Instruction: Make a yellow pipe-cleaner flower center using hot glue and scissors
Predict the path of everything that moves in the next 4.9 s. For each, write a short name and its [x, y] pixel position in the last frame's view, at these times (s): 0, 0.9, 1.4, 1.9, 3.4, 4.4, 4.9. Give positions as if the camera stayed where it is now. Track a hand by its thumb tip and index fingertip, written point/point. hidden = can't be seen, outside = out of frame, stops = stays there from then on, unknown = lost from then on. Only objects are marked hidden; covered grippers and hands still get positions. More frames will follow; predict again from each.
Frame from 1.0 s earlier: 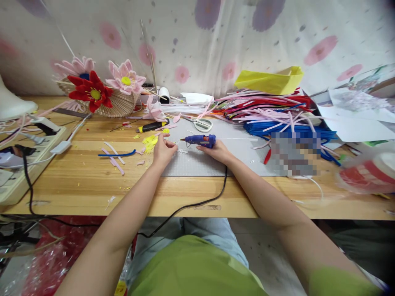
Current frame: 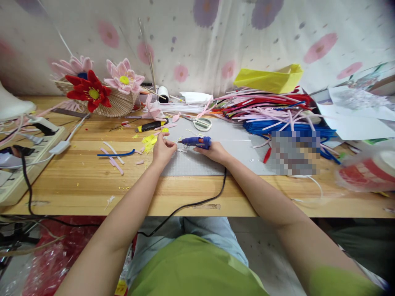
blue hot glue gun: [199, 142] [237, 126] [233, 129] stops
short thin white stem: [169, 140] [156, 133] [140, 131] [134, 129] [176, 144] [179, 145] [179, 145]
small yellow pipe-cleaner tuft: hidden hidden hidden [164, 135] [187, 142] [183, 144] [182, 143]
right hand: [194, 149]/[195, 148] [226, 130]/[231, 135] [228, 145]/[237, 145] [165, 138]/[165, 138] [185, 144]/[189, 135] [180, 146]/[186, 136] [181, 146]/[186, 136]

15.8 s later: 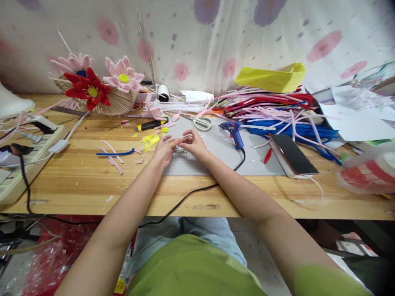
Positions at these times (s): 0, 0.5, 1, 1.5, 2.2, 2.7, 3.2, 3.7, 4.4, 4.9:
blue hot glue gun: [233, 129] [233, 129] [233, 129] [234, 128] [201, 141] [201, 141] [201, 141] [201, 141] [203, 141] [230, 125]
right hand: [178, 144]/[184, 135] [180, 143]/[188, 135] [197, 144]/[199, 139] [226, 135]/[231, 135] [195, 148]/[195, 146] [195, 148]/[192, 144] [195, 147]/[193, 144] [195, 147]/[195, 145] [196, 148]/[195, 145] [221, 128]/[223, 136]

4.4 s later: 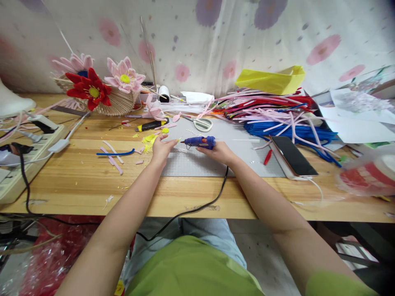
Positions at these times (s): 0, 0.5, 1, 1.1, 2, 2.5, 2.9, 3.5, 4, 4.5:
blue hot glue gun: [203, 142] [230, 126] [232, 127] stops
left hand: [178, 140]/[169, 136] [178, 140]/[166, 135] [177, 140]/[165, 136] [177, 140]/[165, 136] [176, 139]/[165, 135] [174, 137]/[162, 129] [176, 138]/[173, 120] [178, 141]/[178, 123] [174, 137]/[173, 120] [175, 122]/[173, 124]
right hand: [197, 149]/[196, 146] [221, 129]/[223, 137] [225, 131]/[228, 134] [224, 131]/[229, 132] [217, 157]/[231, 159] [217, 153]/[229, 157] stops

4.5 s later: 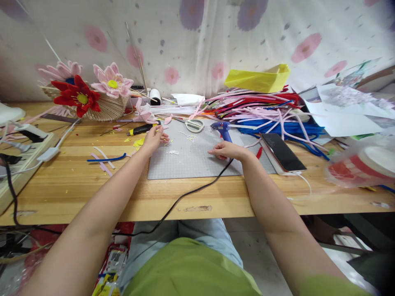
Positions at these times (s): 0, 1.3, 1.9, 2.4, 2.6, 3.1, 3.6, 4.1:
left hand: [165, 125]/[164, 126] [141, 139]/[136, 131] [146, 140]/[139, 132] [171, 154]/[173, 137] [169, 155]/[172, 138] [168, 156]/[172, 139] [165, 152]/[167, 138] [172, 149]/[170, 141]
right hand: [206, 154]/[220, 157] [177, 143]/[177, 140] [177, 148]/[178, 144] [179, 151]/[178, 148] [179, 151]/[179, 147] [182, 151]/[182, 143] [180, 149]/[183, 140] [177, 149]/[179, 140]

